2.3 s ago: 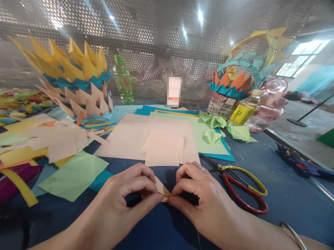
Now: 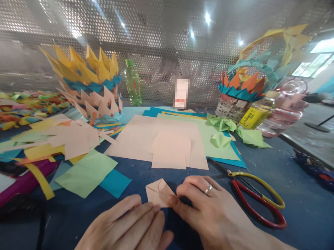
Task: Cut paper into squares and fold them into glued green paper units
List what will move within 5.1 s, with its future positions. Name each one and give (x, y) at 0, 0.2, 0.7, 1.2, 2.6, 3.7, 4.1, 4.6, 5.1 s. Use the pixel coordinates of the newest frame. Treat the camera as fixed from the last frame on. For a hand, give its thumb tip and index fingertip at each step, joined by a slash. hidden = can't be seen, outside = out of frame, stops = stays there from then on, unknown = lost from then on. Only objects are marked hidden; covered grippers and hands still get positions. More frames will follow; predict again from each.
small peach folded paper: (160, 194) (160, 187) (166, 192) (167, 194) (169, 211) (174, 202) (176, 206) (176, 201) (176, 201)
left hand: (156, 223)/(163, 219) (169, 235)/(176, 204) (170, 238)/(171, 202) (171, 235)/(174, 200) (166, 241)/(163, 239) (150, 216)/(172, 210) (169, 218)/(175, 222) (171, 203)/(166, 220) (169, 196)/(163, 210)
right hand: (180, 211)/(170, 200) (180, 208)/(173, 206) (189, 211)/(190, 223) (200, 204)/(193, 214) (171, 194)/(160, 189) (185, 209)/(187, 215) (184, 215)/(188, 226) (184, 208)/(192, 214) (184, 207)/(194, 209)

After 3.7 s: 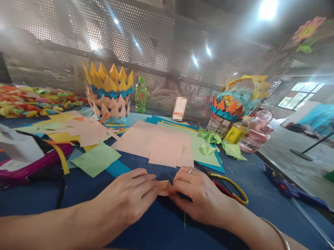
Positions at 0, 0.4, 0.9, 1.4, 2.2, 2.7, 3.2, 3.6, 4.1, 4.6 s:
left hand: (144, 196)/(162, 195) (160, 195)/(163, 202) (162, 187)/(156, 199) (161, 183)/(155, 193) (156, 182)/(158, 186) (154, 202)/(168, 208) (159, 214)/(173, 210) (156, 215)/(173, 207) (154, 217)/(170, 214) (154, 208)/(168, 217)
right hand: (172, 192)/(173, 199) (170, 196)/(173, 206) (171, 193)/(177, 197) (171, 194)/(179, 195) (173, 194)/(164, 180) (173, 193)/(167, 185) (176, 184)/(163, 186) (171, 198)/(167, 206) (171, 202)/(171, 204) (169, 196)/(172, 201)

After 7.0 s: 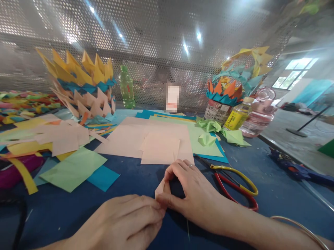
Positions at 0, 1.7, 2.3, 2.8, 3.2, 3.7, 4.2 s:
small peach folded paper: (162, 191) (163, 195) (149, 200) (155, 179) (157, 177) (152, 183) (181, 143)
left hand: (156, 223)/(169, 232) (143, 229)/(171, 244) (164, 195)/(171, 186) (160, 184)/(157, 168) (160, 182)/(155, 183) (143, 159)/(146, 180) (140, 149)/(144, 167)
right hand: (163, 194)/(169, 187) (160, 189)/(167, 179) (164, 186)/(170, 184) (172, 164)/(170, 173) (157, 189)/(164, 199) (158, 195)/(165, 205) (181, 150)/(187, 161)

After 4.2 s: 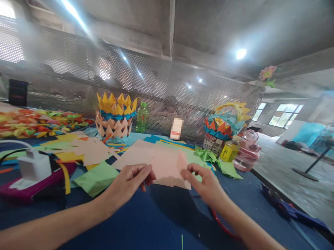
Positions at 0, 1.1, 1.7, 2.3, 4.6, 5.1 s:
small peach folded paper: (182, 167) (171, 165) stops
stack of peach paper squares: (166, 171) (166, 171) (160, 170) (161, 168) (152, 159) (152, 159)
left hand: (155, 166)/(154, 182) (160, 197)/(161, 209) (164, 176)/(175, 158) (164, 165)/(164, 158) (174, 129)/(172, 128) (173, 128)/(171, 127)
right hand: (183, 171)/(186, 182) (192, 165)/(190, 170) (189, 167)/(186, 172) (194, 160)/(189, 155) unknown

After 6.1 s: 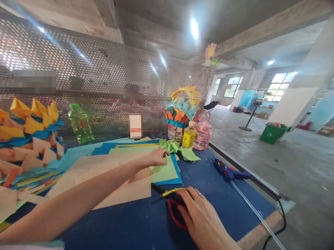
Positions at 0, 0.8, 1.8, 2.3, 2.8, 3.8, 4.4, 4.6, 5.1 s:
red and yellow scissors: (174, 198) (175, 205) (184, 203) stops
green folded paper unit: (159, 167) (128, 204) (118, 218) (120, 216) (125, 209) (128, 230) (121, 210) (124, 211) (123, 206)
left hand: (167, 164)/(170, 157) (136, 206)/(140, 193) (111, 231)/(119, 203) (112, 218)/(112, 211) (109, 213)/(113, 204) (113, 230)/(117, 218) (109, 220)/(112, 197) (111, 219)/(114, 201) (114, 217)/(119, 200)
right hand: (187, 206)/(176, 196) (188, 207)/(178, 197) (114, 208)/(115, 212) (113, 223)/(118, 232) (121, 214)/(123, 222) (134, 209)/(121, 218) (118, 227)/(119, 219) (129, 217)/(124, 222) (129, 210)/(127, 216)

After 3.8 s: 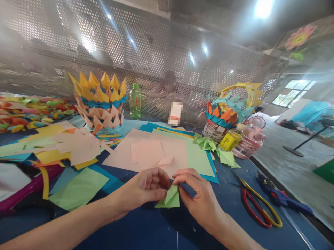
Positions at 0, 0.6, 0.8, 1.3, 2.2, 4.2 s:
green folded paper unit: (170, 198) (163, 180) (165, 182) (165, 177) (164, 175) (166, 172)
partly folded green paper: (228, 158) (228, 158) (228, 158) (228, 158) (224, 152) hidden
left hand: (173, 194)/(170, 185) (167, 185)/(165, 167) (170, 185)/(167, 171) (169, 184)/(169, 172) (168, 176)/(167, 171) (171, 174)/(169, 167)
right hand: (182, 185)/(174, 187) (170, 193)/(170, 187) (176, 189)/(172, 191) (175, 183)/(175, 188) (219, 155)/(223, 152) unknown

